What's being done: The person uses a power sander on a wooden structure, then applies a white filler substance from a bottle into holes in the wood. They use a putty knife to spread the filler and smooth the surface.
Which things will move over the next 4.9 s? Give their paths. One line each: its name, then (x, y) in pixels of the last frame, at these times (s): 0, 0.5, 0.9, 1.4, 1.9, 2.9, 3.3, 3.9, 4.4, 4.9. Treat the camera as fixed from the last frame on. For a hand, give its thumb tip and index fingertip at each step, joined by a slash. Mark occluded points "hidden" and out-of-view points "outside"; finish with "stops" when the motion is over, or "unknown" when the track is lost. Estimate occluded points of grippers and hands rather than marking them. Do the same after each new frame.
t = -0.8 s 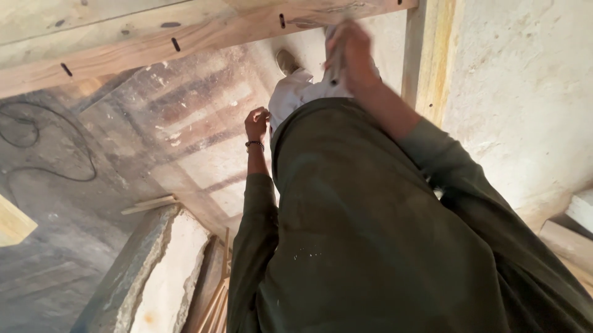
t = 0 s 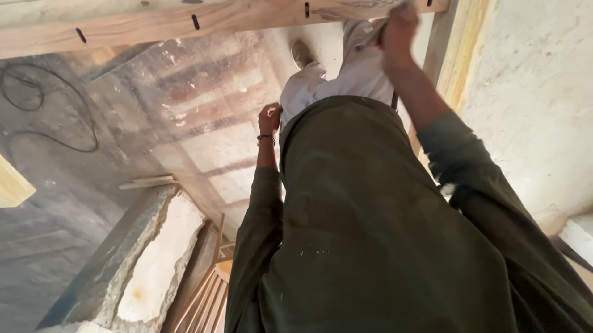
metal chisel with blue band: (393, 22) (393, 23) (344, 42) (311, 61) (321, 53) (346, 27) (354, 31) (349, 43) (350, 49) (353, 47)
right hand: (389, 10)/(387, 10) (386, 12)/(386, 6) (342, 37)/(342, 23) (310, 55)/(310, 29) (317, 46)/(313, 38) (340, 22)/(334, 25) (355, 26)/(348, 29) (350, 39)/(341, 45) (347, 44)/(344, 45) (347, 44)/(343, 47)

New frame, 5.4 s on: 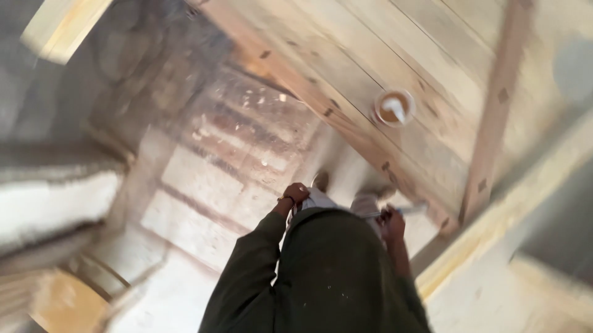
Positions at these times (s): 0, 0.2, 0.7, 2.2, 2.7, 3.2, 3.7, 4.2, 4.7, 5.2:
metal chisel with blue band: (394, 212) (396, 211) (406, 209) (403, 214) (409, 216) (427, 221) (434, 230) (436, 231) (462, 217) (549, 224)
left hand: (308, 190)/(306, 190) (313, 193)/(308, 192) (316, 193)/(313, 196) (322, 197)/(317, 195) (317, 195)/(314, 193) (315, 193)/(313, 192) (319, 193)/(318, 192) (338, 190)/(336, 187) (363, 188)/(358, 184) (506, 209)/(512, 193)
right hand: (389, 205)/(388, 208) (393, 202)/(391, 205) (402, 199)/(399, 203) (388, 212)/(383, 213) (394, 214)/(392, 213) (408, 219)/(412, 217) (420, 235)/(427, 233) (426, 235)/(428, 232) (444, 224)/(457, 217) (566, 238)/(592, 236)

